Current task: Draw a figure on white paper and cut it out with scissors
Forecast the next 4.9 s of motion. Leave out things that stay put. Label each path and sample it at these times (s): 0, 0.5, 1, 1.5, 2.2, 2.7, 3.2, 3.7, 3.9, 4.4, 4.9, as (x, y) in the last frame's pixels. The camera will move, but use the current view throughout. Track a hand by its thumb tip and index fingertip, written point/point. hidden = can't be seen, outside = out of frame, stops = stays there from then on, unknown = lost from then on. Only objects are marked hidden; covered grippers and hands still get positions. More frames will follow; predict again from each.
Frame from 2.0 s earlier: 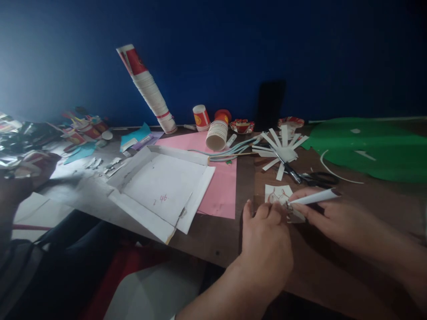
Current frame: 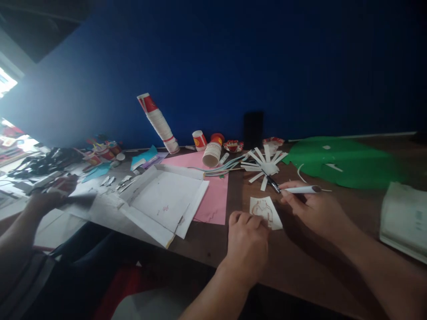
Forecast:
white marker pen: (300, 190) (291, 197) (294, 195) (293, 193) (289, 197) (286, 198) (289, 197) stops
small white paper figure cutout: (263, 209) (249, 199) (250, 201) (238, 205) stops
left hand: (267, 229)/(267, 227) (246, 210)/(250, 206) (247, 210)/(251, 206) (238, 212)/(244, 215) (266, 232)/(272, 236) (269, 235)/(272, 237) (270, 239)/(273, 242) (273, 245)/(275, 233) (273, 243)/(275, 230) (273, 243)/(274, 229) (275, 245)/(275, 233)
right hand: (284, 190)/(279, 189) (276, 197)/(271, 199) (279, 194)/(273, 194) (277, 196)/(272, 199) (273, 201)/(269, 205) stops

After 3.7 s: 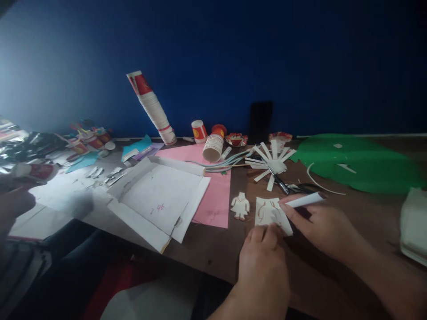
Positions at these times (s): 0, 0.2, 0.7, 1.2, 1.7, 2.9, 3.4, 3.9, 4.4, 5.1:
white marker pen: (302, 201) (303, 202) (303, 202) (302, 201) (302, 201) (296, 202) (294, 203) stops
right hand: (285, 204)/(280, 206) (285, 203)/(279, 206) (284, 204)/(277, 205) (284, 204)/(279, 206) (284, 203)/(280, 206) (280, 205)/(277, 208) (280, 206)/(275, 211) (280, 208)/(278, 216) stops

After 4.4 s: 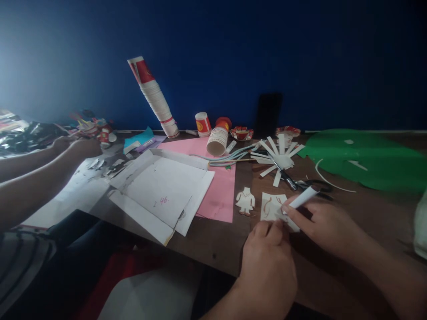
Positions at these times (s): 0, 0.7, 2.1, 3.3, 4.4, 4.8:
right hand: (285, 204)/(285, 215) (284, 205)/(284, 214) (282, 201)/(275, 202) (278, 201)/(271, 201) stops

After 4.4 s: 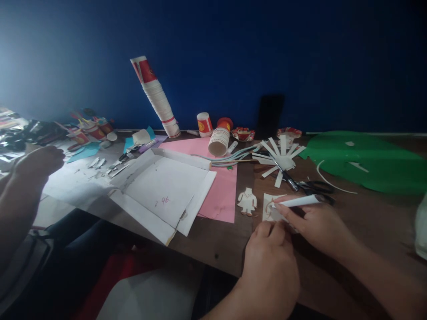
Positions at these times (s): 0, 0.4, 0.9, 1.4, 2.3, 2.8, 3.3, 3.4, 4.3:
white marker pen: (298, 202) (297, 201) (298, 202) (298, 202) (306, 185) (292, 188) stops
left hand: (289, 249)/(289, 236) (288, 248)/(289, 236) (289, 248)/(289, 238) (288, 248)/(289, 239) (289, 246)/(293, 227) (257, 241)/(269, 216) (257, 234)/(261, 213) (256, 234)/(261, 212) (254, 233)/(255, 211)
right hand: (280, 203)/(272, 203) (280, 202)/(272, 204) (281, 203)/(272, 204) (279, 204)/(272, 205) (293, 188)/(306, 206) (290, 194)/(302, 209) stops

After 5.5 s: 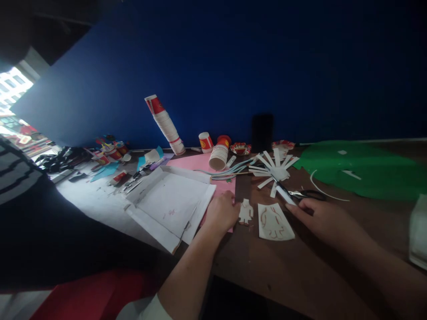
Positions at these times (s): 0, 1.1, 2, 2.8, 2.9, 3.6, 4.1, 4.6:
left hand: (237, 203)/(234, 197) (237, 203)/(237, 199) (235, 204)/(238, 204) (235, 203)/(238, 206) stops

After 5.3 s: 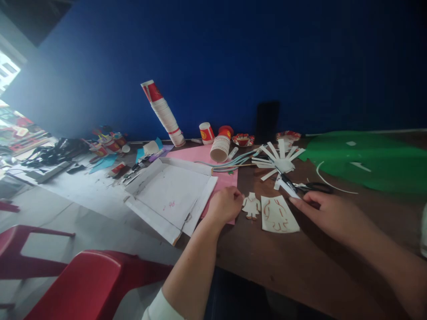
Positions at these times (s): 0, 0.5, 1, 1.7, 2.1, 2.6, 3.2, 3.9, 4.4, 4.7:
white marker pen: (289, 190) (291, 186) (302, 184) (301, 184) (301, 184) (300, 184) (301, 183) (302, 184) (294, 197) (293, 197)
small white paper figure cutout: (252, 205) (252, 205) (253, 206) (253, 207) (253, 207) (251, 204) (269, 201) (273, 210) stops
left hand: (241, 196)/(242, 200) (241, 196)/(242, 201) (248, 201)/(243, 203) (249, 203)/(243, 201) (249, 204)/(243, 204) (246, 199)/(240, 202) (259, 196)/(257, 197) (262, 204)/(260, 206) stops
right hand: (289, 197)/(304, 213) (292, 194)/(304, 208) (297, 189)/(305, 204) (296, 189)/(301, 203) (296, 190)/(301, 203) (294, 190)/(299, 203) (295, 189)/(300, 204) (295, 189)/(300, 204) (286, 199)/(296, 217) (286, 199)/(295, 216)

